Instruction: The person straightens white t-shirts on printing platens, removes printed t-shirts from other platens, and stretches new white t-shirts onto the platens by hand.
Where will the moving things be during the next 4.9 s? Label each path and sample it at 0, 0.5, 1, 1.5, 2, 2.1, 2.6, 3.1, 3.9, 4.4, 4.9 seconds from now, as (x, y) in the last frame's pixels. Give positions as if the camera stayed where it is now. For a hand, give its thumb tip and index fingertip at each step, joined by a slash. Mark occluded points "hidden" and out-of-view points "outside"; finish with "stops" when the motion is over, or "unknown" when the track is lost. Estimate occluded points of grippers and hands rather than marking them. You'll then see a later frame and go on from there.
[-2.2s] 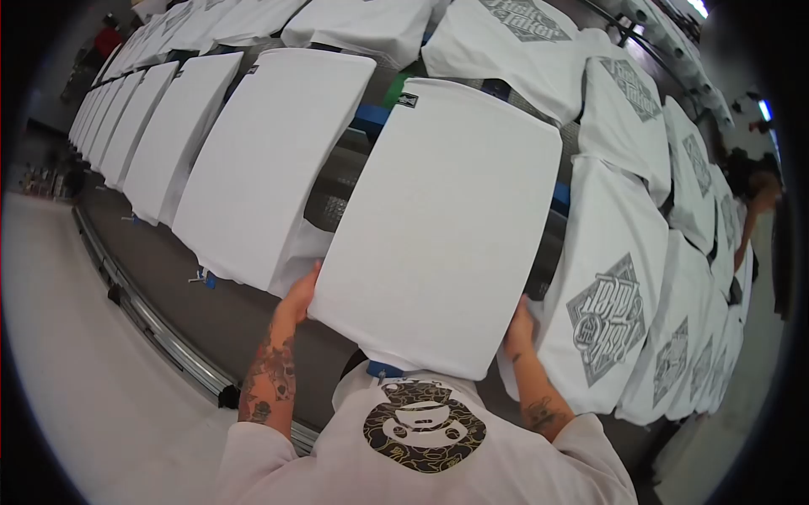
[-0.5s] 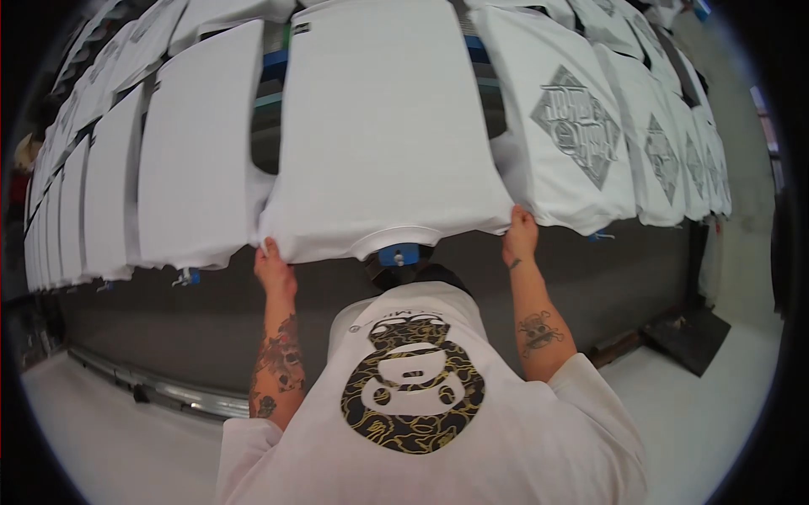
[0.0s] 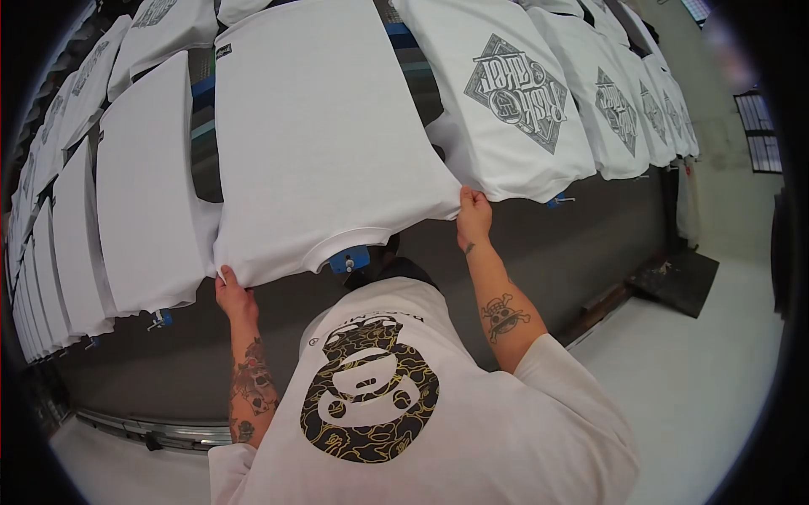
left hand: (222, 264)/(226, 261) (222, 266)/(227, 261) (222, 265)/(226, 260) (225, 264)/(228, 260) (227, 228)/(227, 232) (224, 199)/(232, 200) (216, 201)/(228, 199) (211, 200)/(220, 199) (206, 204)/(218, 196) (218, 212)/(227, 211) (236, 235)/(242, 227)
right hand: (466, 185)/(460, 192) (466, 186)/(460, 189) (465, 187)/(460, 191) (473, 188)/(470, 195) (448, 163)/(448, 163) (440, 137)/(433, 138) (433, 123)/(421, 131) (438, 125)/(431, 130) (436, 127)/(431, 133) (432, 145)/(431, 150) (442, 189)/(434, 188)

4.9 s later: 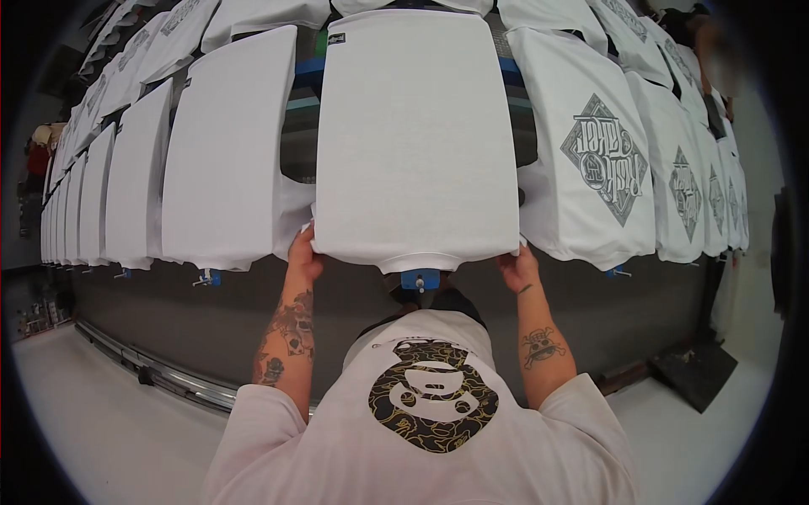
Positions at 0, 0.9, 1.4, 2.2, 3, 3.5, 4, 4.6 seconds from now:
left hand: (312, 222)/(319, 215) (286, 244)/(283, 236) (287, 244)/(280, 239) (290, 248)/(288, 244) (356, 225)/(353, 222) (396, 215)/(382, 178) (350, 188)/(321, 169) (347, 191)/(318, 173)
right hand: (518, 234)/(510, 231) (552, 249)/(542, 252) (547, 248)/(538, 249) (547, 246)/(540, 244) (483, 224)/(484, 223) (483, 223)/(471, 193) (375, 116)/(358, 88) (331, 15)/(340, 13)

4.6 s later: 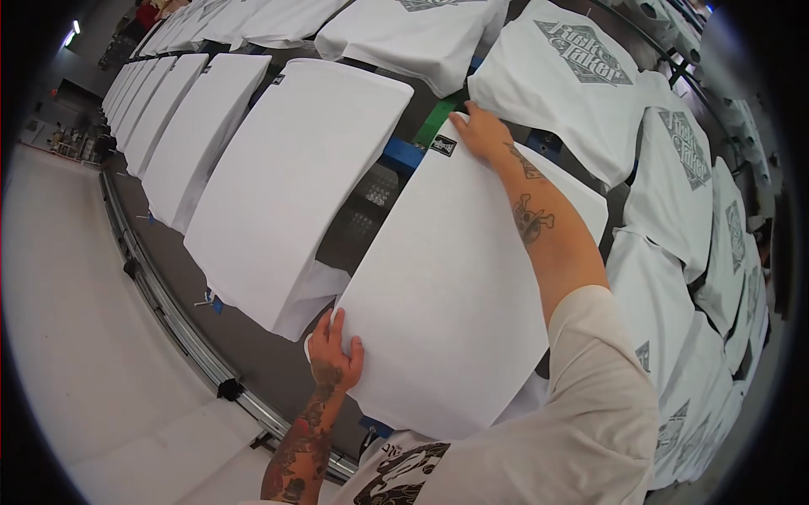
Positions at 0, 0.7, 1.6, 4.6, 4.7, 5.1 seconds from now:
white t-shirt with gray diamond print: (651, 322) (651, 322) (651, 322) hidden (610, 438) (596, 488)
left hand: (356, 341)/(339, 311) (355, 342)/(342, 315) (408, 441)/(411, 437) unknown
right hand: (455, 111)/(468, 108) (581, 228)/(606, 213) (546, 492)/(561, 488) unknown

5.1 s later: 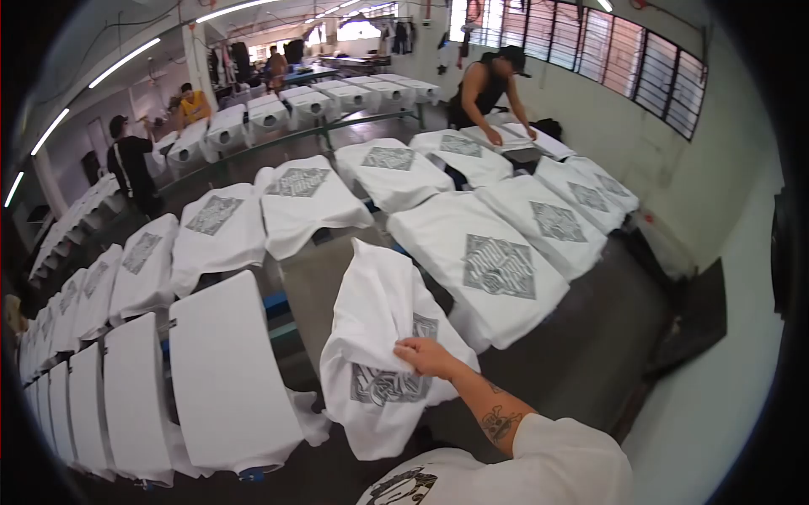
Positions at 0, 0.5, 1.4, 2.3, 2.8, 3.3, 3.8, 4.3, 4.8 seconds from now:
white t-shirt with gray diamond print: (389, 347) (412, 387) (623, 450) (590, 478) (581, 483) (563, 478) (436, 442) (440, 410) (442, 419)
left hand: (314, 482)/(314, 482) (383, 488)/(381, 490) (509, 474)/(504, 470) (597, 481)/(604, 462) (588, 481)/(588, 468) (536, 472)/(534, 470) (466, 461)/(463, 458) (441, 415)/(437, 420) (429, 447)/(424, 447)
right hand: (397, 349)/(396, 352) (506, 393)/(506, 391) (718, 410)/(710, 407) (621, 475)/(616, 474) (610, 474)/(605, 470) (580, 454)/(575, 445) (479, 464)/(464, 437) (480, 368)/(478, 362) (473, 388)/(470, 383)

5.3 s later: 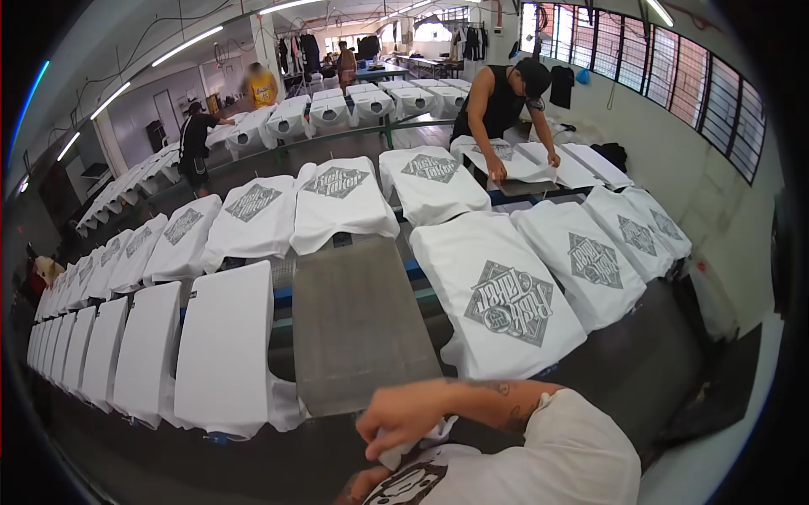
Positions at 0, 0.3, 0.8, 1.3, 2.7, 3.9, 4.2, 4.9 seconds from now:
white t-shirt with gray diamond print: (411, 448) (399, 413) (361, 466) (354, 481) (358, 319) (357, 315) (359, 316) (350, 312)
left hand: (391, 461)/(392, 463) (375, 471)/(371, 465) (321, 499)/(321, 492) outside (269, 257)/(268, 256) (294, 247)/(293, 252) (298, 251)/(293, 251) (296, 400)/(297, 408)
right hand: (374, 455)/(381, 444) (351, 354)/(362, 275) (395, 473)/(385, 455) (429, 466)/(430, 461) (397, 232)/(406, 238) (387, 220)/(392, 231) (388, 229)/(394, 234) (408, 309)/(417, 295)

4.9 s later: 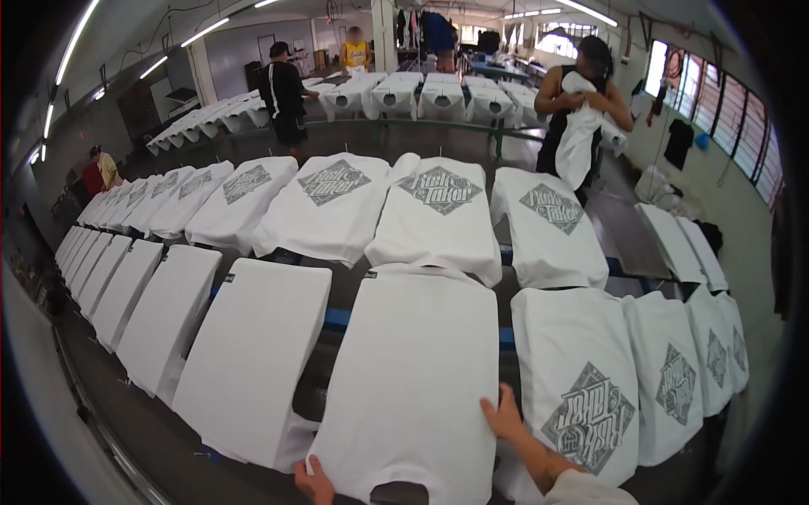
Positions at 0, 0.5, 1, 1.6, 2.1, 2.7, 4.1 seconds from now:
white t-shirt with gray diamond print: (415, 385) (400, 408) (405, 415) (406, 432) (398, 449) (411, 443) (411, 443)
left hand: (313, 459)/(310, 464) (313, 471)/(329, 475) (312, 469)/(318, 481) (301, 475)/(307, 487) (287, 487)/(292, 499) (303, 493)/(308, 503) outside
right hand: (484, 402)/(500, 385) (489, 491)/(478, 495) (491, 492)/(481, 496) (498, 498)/outside outside outside/(515, 503) outside

